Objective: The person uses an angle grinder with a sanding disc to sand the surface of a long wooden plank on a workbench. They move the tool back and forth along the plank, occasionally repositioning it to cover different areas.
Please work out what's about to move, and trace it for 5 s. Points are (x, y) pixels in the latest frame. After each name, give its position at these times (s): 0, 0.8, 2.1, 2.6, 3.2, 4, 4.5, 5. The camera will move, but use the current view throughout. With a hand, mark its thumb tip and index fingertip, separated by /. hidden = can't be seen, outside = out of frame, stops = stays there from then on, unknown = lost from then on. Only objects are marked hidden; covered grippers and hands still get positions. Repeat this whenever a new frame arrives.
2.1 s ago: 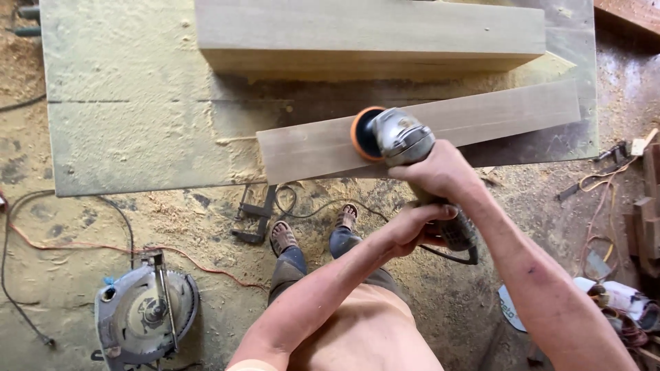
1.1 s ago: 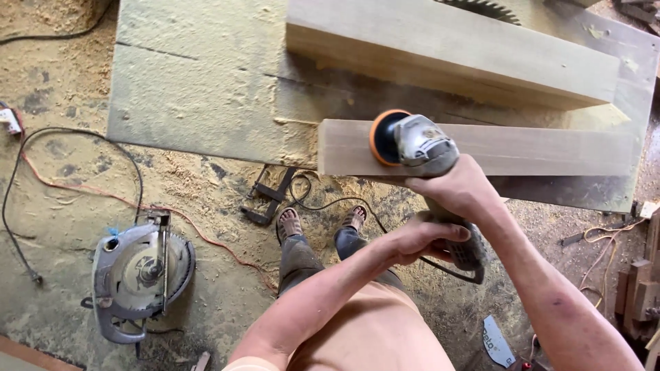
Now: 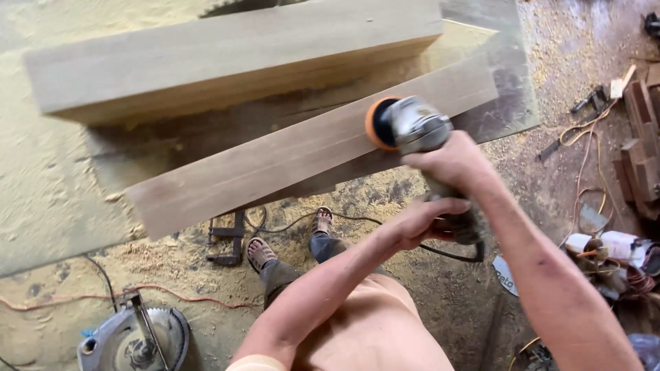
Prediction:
angle grinder with orange sanding disc: (428, 146) (504, 237) (279, 167) (423, 126) (476, 115) (265, 164) (239, 158) (431, 108)
long wooden plank with chipped end: (320, 144) (322, 147) (299, 132) stops
left hand: (467, 206)/(465, 199) (346, 162)/(363, 101) (339, 214)/(343, 203) (458, 186)/(457, 181) (517, 170)/(501, 168) (317, 199)/(341, 196) (297, 191)/(324, 190) (463, 156)/(464, 163)
right hand: (403, 163)/(417, 160) (496, 225)/(499, 216) (268, 195)/(282, 170) (402, 136)/(409, 130) (450, 123)/(462, 122) (234, 185)/(265, 168) (222, 178)/(251, 156) (411, 116)/(425, 111)

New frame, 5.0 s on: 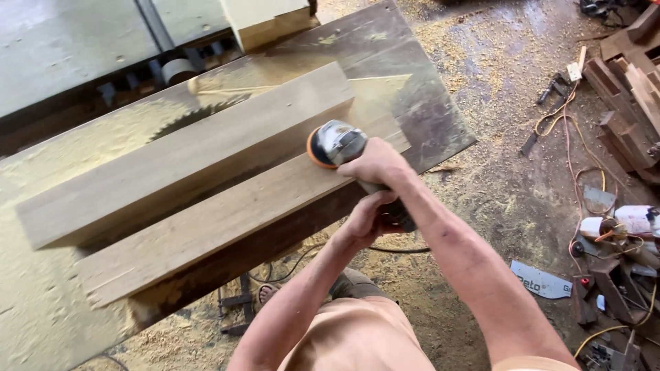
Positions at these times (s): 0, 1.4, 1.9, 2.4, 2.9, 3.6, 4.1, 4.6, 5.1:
angle grinder with orange sanding disc: (356, 160) (332, 199) (242, 238) (368, 185) (433, 151) (390, 175) (290, 221) (212, 240) (333, 173)
left hand: (395, 193)/(404, 196) (378, 239)/(391, 229) (308, 258)/(322, 249) (414, 230)/(421, 221) (470, 191)/(470, 195) (431, 220)/(434, 216) (343, 255)/(355, 242) (282, 256)/(297, 240) (385, 208)/(392, 202)
right hand: (335, 173)/(353, 162) (306, 221)/(326, 207) (232, 260)/(253, 239) (345, 201)/(359, 194) (409, 164)/(425, 161) (367, 190)/(383, 187) (259, 246)/(285, 229) (207, 259)/(224, 239) (311, 188)/(329, 180)

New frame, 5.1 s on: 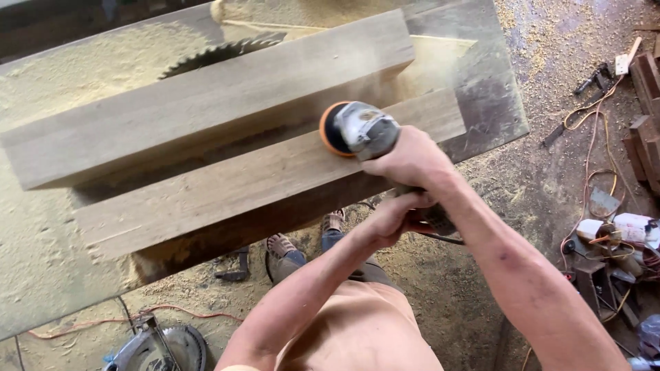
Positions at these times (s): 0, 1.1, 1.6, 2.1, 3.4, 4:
angle grinder with orange sanding disc: (382, 149) (351, 172) (170, 225) (175, 224) (289, 220) (135, 277)
left hand: (432, 198)/(435, 190) (398, 224)/(406, 213) (232, 254)/(261, 227) (241, 255)/(265, 226) (335, 274)/(353, 277) (177, 346)/(210, 326)
right hand: (360, 167)/(377, 159) (320, 198)/(344, 184) (133, 272)/(166, 241) (138, 276)/(170, 242) (249, 245)/(262, 241) (67, 312)/(113, 291)

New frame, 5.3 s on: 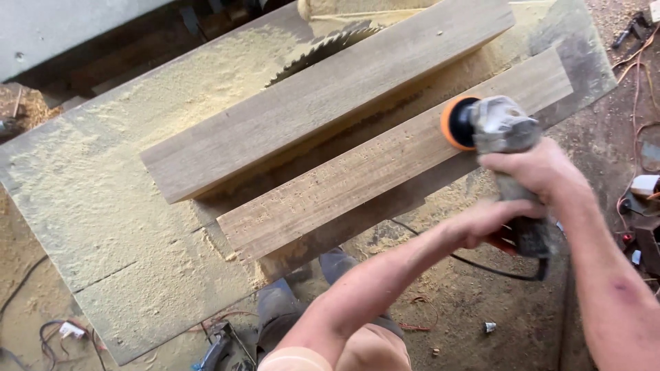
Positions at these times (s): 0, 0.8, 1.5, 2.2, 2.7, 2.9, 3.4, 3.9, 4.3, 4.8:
angle grinder with orange sanding disc: (510, 155) (311, 231) (304, 219) (505, 143) (446, 163) (384, 188) (265, 241) (318, 220) (440, 160) (569, 108)
left hand: (540, 212)/(541, 214) (361, 287)/(375, 274) (366, 272)/(380, 264) (537, 203)/(534, 203) (483, 227)/(483, 221) (427, 249)/(435, 236) (325, 291)/(343, 273) (391, 276)/(401, 264) (487, 218)/(493, 211) (593, 169)/(584, 178)
right hand: (483, 166)/(493, 159) (276, 259)/(305, 237) (274, 246)/(302, 222) (475, 154)/(488, 147) (415, 179)/(434, 173) (349, 210)/(378, 197) (230, 272)/(265, 245) (295, 247)/(323, 224) (419, 172)/(435, 166) (538, 114)/(546, 111)

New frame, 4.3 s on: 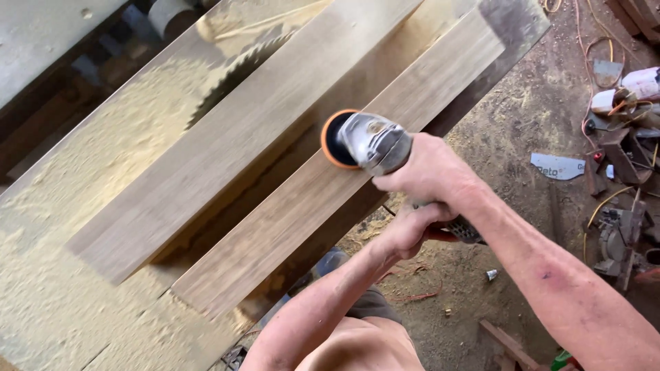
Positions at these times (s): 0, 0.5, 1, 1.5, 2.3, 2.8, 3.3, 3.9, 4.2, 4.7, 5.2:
angle grinder with orange sanding disc: (392, 160) (507, 72) (461, 115) (345, 206) (240, 324) (248, 334) (372, 234) (498, 102) (436, 162) (307, 265) (228, 329)
left hand: (453, 207)/(458, 195) (542, 131)/(537, 138) (503, 177)/(503, 170) (387, 269)/(402, 245) (324, 361)/(332, 340) (344, 364)/(350, 345) (431, 292)/(431, 274) (527, 164)/(522, 168) (477, 226)/(474, 217) (370, 315)/(380, 284) (322, 361)/(328, 342)
right hand: (372, 183)/(389, 168) (477, 87)/(485, 79) (439, 135)/(445, 127) (322, 229)/(334, 222) outside/(240, 335) (237, 369)/(264, 328) (345, 262)/(367, 249) (470, 111)/(475, 103) (416, 185)/(420, 172) (277, 309)/(301, 278) outside/(232, 334)

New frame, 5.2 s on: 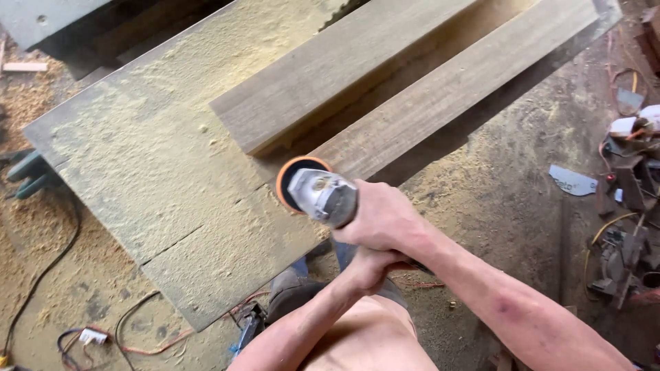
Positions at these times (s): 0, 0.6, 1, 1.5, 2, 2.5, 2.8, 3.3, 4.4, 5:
angle grinder with orange sanding disc: (338, 208) (416, 140) (506, 75) (617, 8) (593, 35) (473, 103) (398, 154) (357, 218) (644, 24) (501, 89)
left hand: (418, 251)/(419, 241) (481, 189)/(480, 185) (557, 124)/(551, 123) outside/(629, 71) (639, 79)/(615, 94) (523, 153)/(515, 150) (455, 201)/(454, 191) (442, 257)/(442, 246) outside/(651, 87) (547, 140)/(538, 143)
right hand: (329, 232)/(348, 208) (411, 154)/(422, 142) (502, 82)/(507, 78) (597, 18)/(600, 14) (579, 47)/(575, 47) (449, 121)/(462, 114) (376, 178)/(393, 164) (355, 244)/(372, 221) (607, 41)/(613, 39) (483, 105)/(484, 101)

